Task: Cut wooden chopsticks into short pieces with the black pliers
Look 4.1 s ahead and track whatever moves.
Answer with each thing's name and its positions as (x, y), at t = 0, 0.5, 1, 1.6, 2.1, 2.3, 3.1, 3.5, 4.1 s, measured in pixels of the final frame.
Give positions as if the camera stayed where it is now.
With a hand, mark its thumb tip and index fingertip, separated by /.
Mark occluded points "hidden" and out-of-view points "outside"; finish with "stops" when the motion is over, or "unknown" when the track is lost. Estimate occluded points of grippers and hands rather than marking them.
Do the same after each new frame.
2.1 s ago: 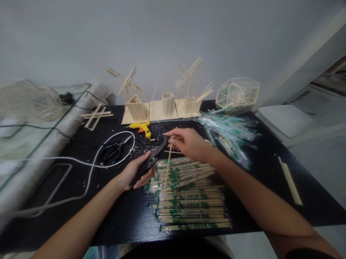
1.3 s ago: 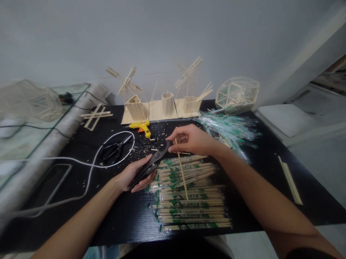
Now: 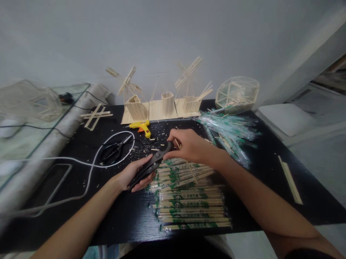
right hand: (164, 159)/(172, 146) (170, 156)/(172, 147) (171, 153)/(173, 148) (167, 157)/(171, 145) (167, 155)/(171, 146) (169, 152)/(170, 145) stops

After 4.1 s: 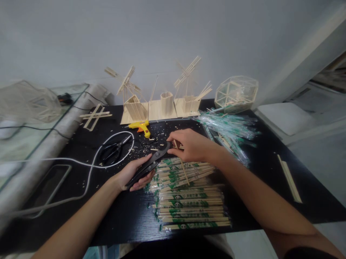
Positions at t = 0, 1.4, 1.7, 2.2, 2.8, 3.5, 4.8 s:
black pliers: (149, 165) (143, 157) (142, 151) (141, 146) (147, 147) (149, 147) (150, 148)
bare wooden chopstick: (182, 163) (183, 135) (185, 136) (184, 144) (182, 141) (183, 140) hidden
left hand: (151, 155)/(147, 179) (145, 148)/(144, 170) (141, 144)/(146, 161) (137, 146)/(146, 154) (147, 153)/(146, 157) (148, 153)/(147, 157) (151, 157)/(146, 151)
right hand: (169, 152)/(170, 147) (182, 119)/(176, 113) (175, 127)/(176, 122) (166, 141)/(164, 143) (166, 138)/(161, 137) (166, 138)/(163, 139) (163, 139)/(166, 146)

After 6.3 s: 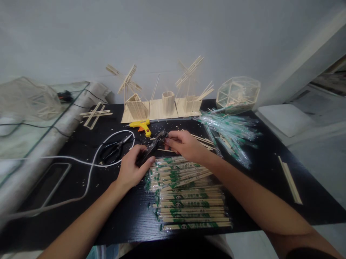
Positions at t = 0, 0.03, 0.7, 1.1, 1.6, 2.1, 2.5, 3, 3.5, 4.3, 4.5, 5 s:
right hand: (163, 141)/(167, 148) (163, 140)/(167, 148) (162, 139)/(166, 148) (162, 139)/(166, 148) (160, 139)/(166, 148) (159, 143)/(165, 148) (157, 144)/(165, 147) (158, 145)/(164, 146) (158, 145)/(164, 146) (159, 143)/(163, 145) stops

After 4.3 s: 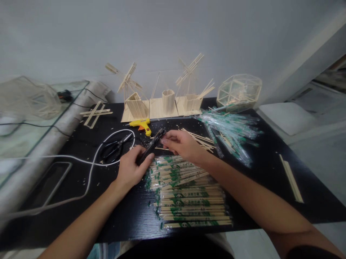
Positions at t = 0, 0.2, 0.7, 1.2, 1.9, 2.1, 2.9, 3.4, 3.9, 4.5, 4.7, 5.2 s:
black pliers: (151, 147) (151, 147) (151, 147) (150, 147) (147, 145) (147, 145) (144, 147) (136, 143) (139, 142) (140, 144) (136, 141) (146, 147)
bare wooden chopstick: hidden hidden hidden hidden (181, 140) (184, 135) (169, 138) (166, 133) (170, 149) stops
bare wooden chopstick: (172, 150) (172, 150) (172, 150) (172, 150) (172, 150) (172, 150) (172, 150) (172, 150) (172, 150) (171, 157) (172, 153) (178, 145)
left hand: (152, 155)/(146, 159) (152, 156)/(148, 158) (151, 155)/(148, 150) (151, 154)/(146, 160) (148, 152)/(146, 155) (149, 152)/(147, 155) (151, 157)/(149, 161) (146, 145)/(148, 151) (150, 149)/(146, 159) (151, 152)/(146, 162) (146, 147)/(143, 157) (150, 152)/(145, 147)
right hand: (159, 142)/(164, 144) (159, 142)/(163, 144) (159, 140)/(164, 145) (159, 140)/(162, 145) (165, 134)/(161, 135) (168, 130)/(165, 130) (181, 121)/(185, 117) (179, 120)/(185, 118) (171, 146)/(170, 143) (161, 157)/(159, 160) (159, 153)/(158, 155) (160, 142)/(158, 143)

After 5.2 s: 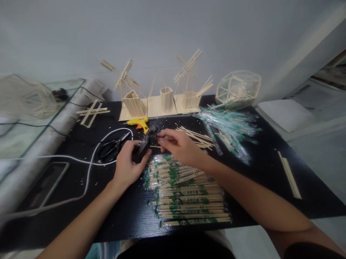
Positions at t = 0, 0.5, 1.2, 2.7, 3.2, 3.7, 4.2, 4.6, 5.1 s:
right hand: (158, 140)/(156, 141) (160, 140)/(161, 145) (162, 142)/(161, 144) (162, 142)/(163, 147) (162, 141)/(163, 147) (161, 142)/(162, 145) (161, 142)/(161, 144) stops

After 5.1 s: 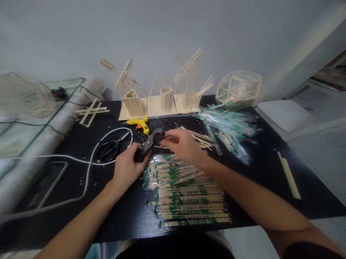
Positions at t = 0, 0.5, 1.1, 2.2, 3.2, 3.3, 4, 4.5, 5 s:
right hand: (160, 143)/(158, 143) (159, 145)/(159, 144) (156, 144)/(160, 144) (156, 144)/(162, 144) (159, 145)/(164, 144) stops

